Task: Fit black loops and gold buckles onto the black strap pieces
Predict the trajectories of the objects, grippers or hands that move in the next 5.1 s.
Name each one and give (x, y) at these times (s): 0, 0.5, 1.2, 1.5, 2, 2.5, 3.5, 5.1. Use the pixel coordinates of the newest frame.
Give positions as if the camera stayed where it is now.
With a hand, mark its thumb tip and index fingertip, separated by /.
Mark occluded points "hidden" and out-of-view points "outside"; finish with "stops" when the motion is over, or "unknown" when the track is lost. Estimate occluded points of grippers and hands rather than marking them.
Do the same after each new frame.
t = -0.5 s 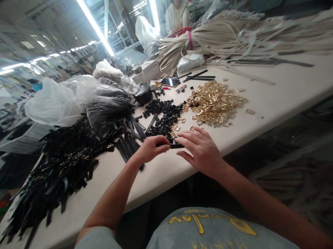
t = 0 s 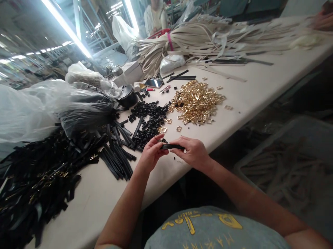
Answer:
black strap piece: (175, 147) (178, 150) (183, 148) (181, 150) (184, 148) (190, 143) (188, 145) hidden
small black loop: hidden (171, 149) (177, 147) (175, 149) (177, 147) (183, 143) (183, 144) hidden
left hand: (163, 142)/(164, 135) (172, 153)/(172, 148) (158, 143)/(164, 150) (166, 145)/(167, 149) (165, 144)/(168, 155) unknown
right hand: (172, 149)/(170, 145) (177, 150)/(176, 152) (185, 150)/(183, 150) (179, 152)/(177, 147) (179, 149)/(177, 150) (186, 144)/(184, 146) (185, 145)/(184, 146) unknown

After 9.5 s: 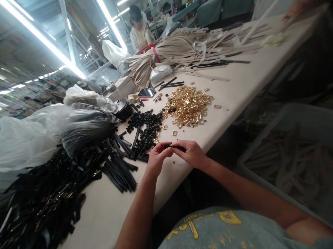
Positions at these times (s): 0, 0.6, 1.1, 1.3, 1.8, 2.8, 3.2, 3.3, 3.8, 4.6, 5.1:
black strap piece: (177, 147) (172, 150) (168, 152) (169, 152) (169, 149) (170, 148) (172, 148) (172, 148) (179, 150) (169, 142) (168, 136)
gold buckle: (171, 147) (171, 151) (171, 156) (173, 153) (173, 150) (172, 149) (173, 147) (173, 147) (174, 151) (167, 147) (169, 143)
left hand: (172, 149)/(171, 144) (169, 151)/(167, 145) (170, 156)/(171, 146) (173, 156)/(170, 150) (172, 152)/(169, 150) (170, 148)/(169, 149) (172, 149)/(167, 149) (172, 149)/(167, 149) (172, 151)/(173, 144) (168, 148)/(167, 149) (170, 146)/(170, 145)
right hand: (172, 149)/(170, 148) (175, 154)/(176, 160) (171, 157)/(174, 164) (171, 156)/(177, 163) (173, 151)/(179, 160) (174, 150)/(173, 154) (174, 150)/(176, 153) (174, 149)/(177, 153) (175, 150)/(177, 154) (172, 137)/(172, 138) (168, 144)/(164, 142)

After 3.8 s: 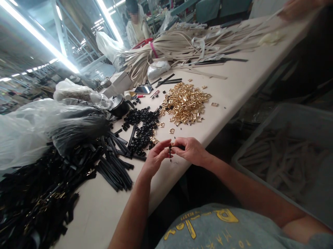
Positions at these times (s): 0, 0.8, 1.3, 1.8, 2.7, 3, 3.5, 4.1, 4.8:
black strap piece: (175, 147) (165, 140) (165, 134) (164, 123) (162, 125) (161, 127) (160, 131) (158, 131) (155, 137)
gold buckle: (171, 149) (164, 144) (166, 141) (169, 133) (166, 133) (165, 135) hidden hidden hidden
small black loop: hidden hidden hidden (166, 126) (164, 128) (162, 129) (161, 132) (158, 132) hidden
small black loop: hidden hidden hidden hidden (148, 134) (155, 142) (162, 142) (158, 142) (159, 145)
left hand: (169, 149)/(170, 142) (164, 146)/(164, 146) (167, 144)/(167, 142) (147, 139)/(148, 139) (149, 134)/(150, 132) (153, 140)/(150, 140) (163, 143)/(163, 145) (157, 141)/(156, 139) (159, 144)/(159, 142)
right hand: (172, 148)/(174, 152) (169, 134)/(169, 136) (165, 142)/(161, 140) (168, 137)/(166, 138) (167, 139)/(168, 142) (166, 140)/(167, 143) (164, 143)/(166, 145) (164, 143)/(164, 145) (164, 148)/(166, 151)

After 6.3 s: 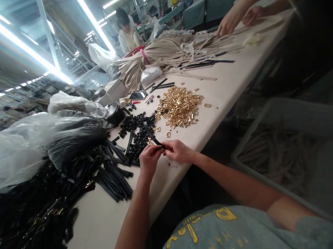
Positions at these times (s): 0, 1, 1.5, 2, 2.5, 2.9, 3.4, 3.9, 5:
black strap piece: (155, 140) (149, 144) (149, 142) hidden hidden hidden hidden hidden hidden
black strap piece: hidden hidden hidden hidden hidden hidden hidden (103, 163) (160, 148)
left hand: (162, 150)/(162, 147) (157, 147)/(155, 147) (157, 146)/(157, 146) (74, 191)/(74, 198) (118, 172)/(113, 170) (115, 172)/(109, 165) (114, 167)/(111, 166) (112, 166)/(111, 167) (148, 146)/(148, 145)

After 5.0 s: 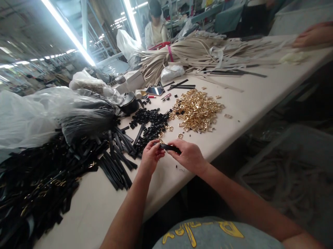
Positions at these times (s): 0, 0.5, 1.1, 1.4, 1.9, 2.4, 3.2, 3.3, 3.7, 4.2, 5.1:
black strap piece: (171, 148) (180, 161) (187, 139) (191, 142) (186, 150) (186, 153) (189, 150) (188, 152) (183, 154) (190, 150) (188, 151)
small black loop: hidden hidden hidden hidden (168, 152) (172, 153) (178, 149) (178, 151) (175, 151) (181, 147) (180, 148)
left hand: (160, 143)/(159, 142) (165, 145)/(164, 141) (168, 148)/(172, 149) (170, 149)/(169, 152) (170, 151)/(169, 153) (171, 151)/(170, 154) (168, 149)/(169, 154) (170, 149)/(170, 154) (173, 150)/(173, 156) (147, 141)/(147, 143) (158, 150)/(159, 150)
right hand: (170, 150)/(168, 147) (172, 157)/(174, 161) (184, 137)/(186, 137) (194, 135)/(195, 134) (176, 153)/(174, 148) (177, 153)/(177, 153) (183, 150)/(183, 151) (181, 151)/(181, 152) (176, 153)/(174, 152) (182, 148)/(182, 150) (182, 149)/(181, 150)

